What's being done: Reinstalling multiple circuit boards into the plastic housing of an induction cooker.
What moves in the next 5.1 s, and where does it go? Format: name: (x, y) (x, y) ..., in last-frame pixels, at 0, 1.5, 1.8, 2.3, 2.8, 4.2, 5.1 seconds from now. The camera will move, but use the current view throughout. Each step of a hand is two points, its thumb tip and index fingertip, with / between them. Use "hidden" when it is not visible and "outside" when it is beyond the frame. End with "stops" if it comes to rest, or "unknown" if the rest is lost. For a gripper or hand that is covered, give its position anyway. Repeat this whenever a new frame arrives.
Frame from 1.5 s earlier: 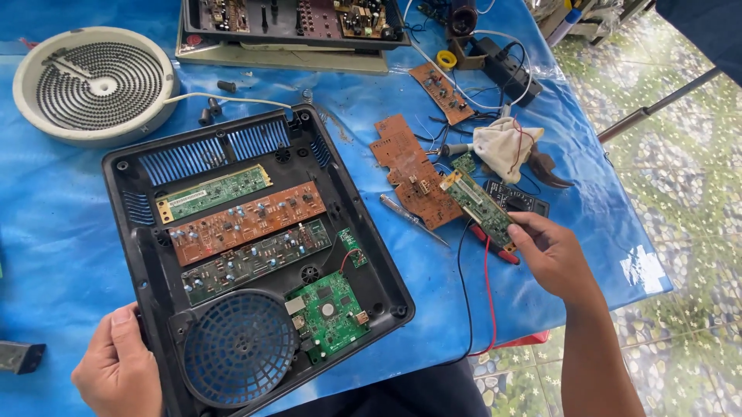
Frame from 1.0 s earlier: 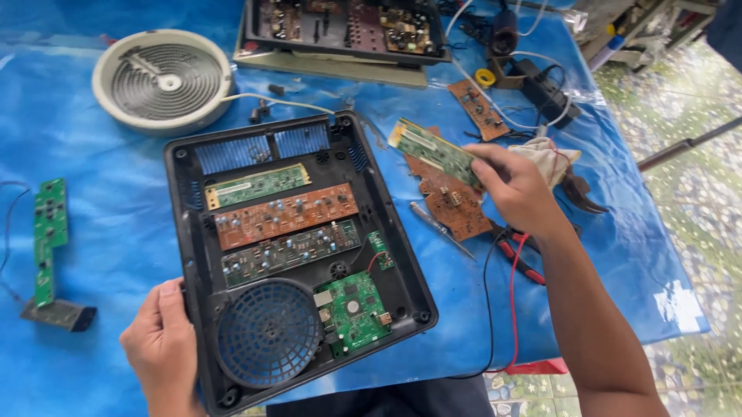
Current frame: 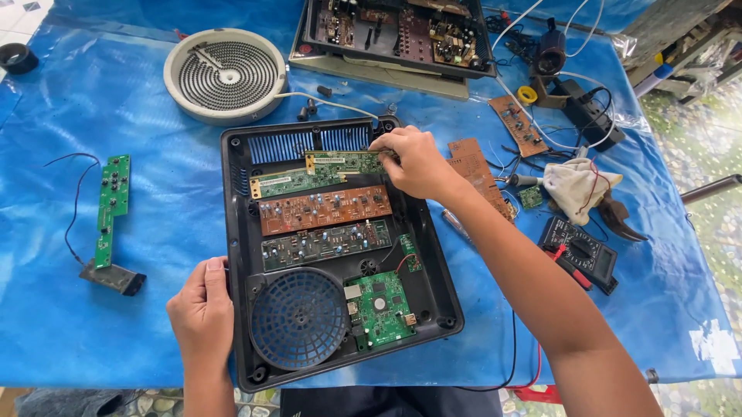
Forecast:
long green circuit board with gold ends: (348, 163) (438, 122) (435, 133) (443, 132) (446, 139) (439, 144) (439, 144)
long green circuit board with gold ends: (297, 181) (297, 181) (297, 181) (297, 181) (297, 181) (308, 175) (313, 174)
right hand: (383, 155)/(371, 151) (469, 138)/(462, 131) (463, 144)/(458, 138) (469, 142)/(468, 141) (462, 162)/(471, 136) (336, 186)/(333, 168) (344, 180)/(336, 161)

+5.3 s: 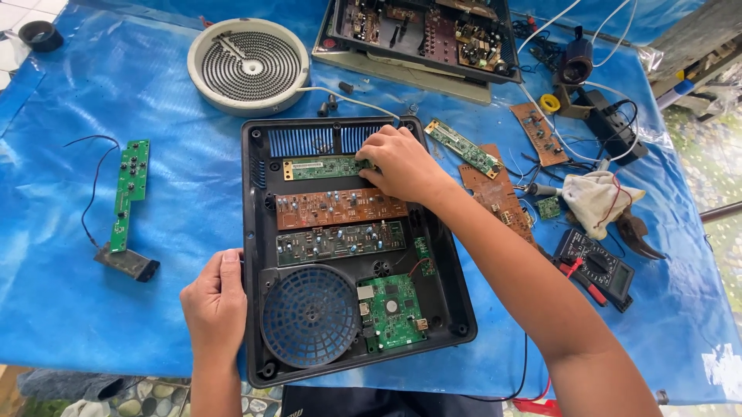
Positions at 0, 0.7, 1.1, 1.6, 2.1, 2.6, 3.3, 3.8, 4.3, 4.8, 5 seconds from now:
long green circuit board with gold ends: (464, 148) (464, 148) (464, 148) (464, 148) (464, 148) (463, 148) (465, 148) (465, 145) (387, 140) (329, 172) (326, 180)
right hand: (361, 176)/(358, 158) (362, 173)/(360, 159) (395, 140)/(390, 126) (412, 149)/(404, 136) (446, 140)/(443, 124) (485, 185)/(494, 154) (497, 174)/(503, 153) (486, 167)/(494, 152) (428, 164)/(427, 136) (370, 180)/(363, 157) (368, 187)/(360, 167)

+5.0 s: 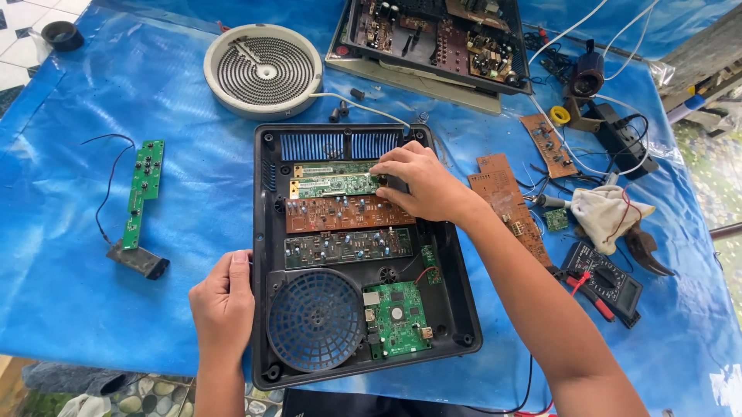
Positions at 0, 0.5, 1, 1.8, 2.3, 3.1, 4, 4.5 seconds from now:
right hand: (379, 194)/(371, 174) (381, 193)/(373, 187) (381, 193)/(377, 188) (378, 195)/(374, 178) (378, 191)/(369, 183) (376, 196)/(376, 191) (392, 189)/(382, 174) (382, 187)/(371, 180)

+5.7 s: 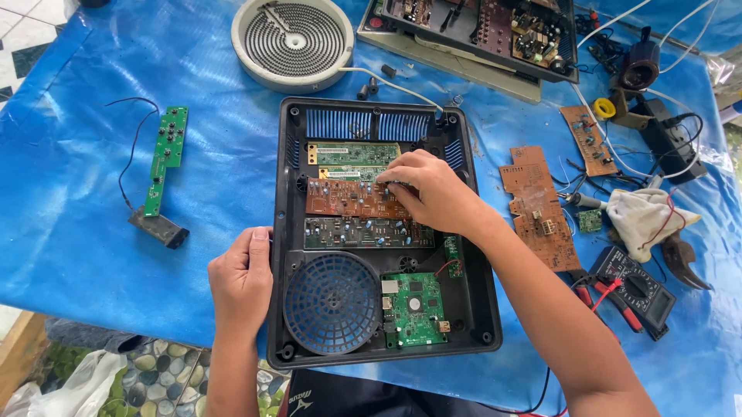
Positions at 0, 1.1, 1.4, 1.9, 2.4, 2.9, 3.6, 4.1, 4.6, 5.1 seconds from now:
right hand: (392, 186)/(378, 179) (395, 198)/(378, 189) (395, 197)/(379, 189) (392, 199)/(380, 189) (393, 192)/(384, 185) (418, 175)/(408, 170) (413, 168)/(401, 159) (418, 173)/(413, 165) (429, 178)/(419, 177) (431, 177)/(419, 174)

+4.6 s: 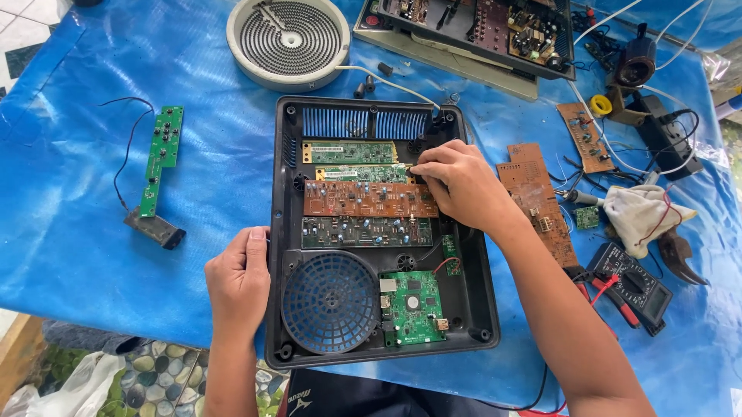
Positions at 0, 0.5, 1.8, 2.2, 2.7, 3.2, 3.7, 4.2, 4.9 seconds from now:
right hand: (427, 176)/(417, 175) (429, 175)/(416, 172) (432, 193)/(422, 182) (430, 195)/(422, 185) (430, 194)/(425, 187) (466, 172)/(459, 167) (471, 188)/(464, 174) (432, 216)/(427, 185) (432, 215)/(426, 182)

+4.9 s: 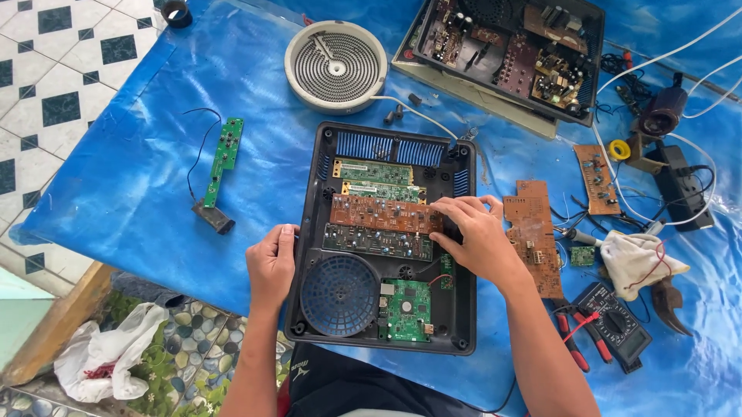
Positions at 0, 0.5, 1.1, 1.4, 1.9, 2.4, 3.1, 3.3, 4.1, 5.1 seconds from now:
small square green circuit board: (582, 256) (582, 256) (582, 256) (582, 256) (582, 256) (582, 256) (582, 256) (582, 256) (582, 256) (610, 270)
right hand: (434, 235)/(432, 207) (434, 236)/(431, 209) (438, 232)/(435, 209) (429, 245)/(425, 227) (424, 247)/(419, 232) (445, 232)/(443, 220) (459, 311)/(450, 288) (466, 330)/(461, 302) (575, 354)/(581, 337) (627, 276)/(638, 256)

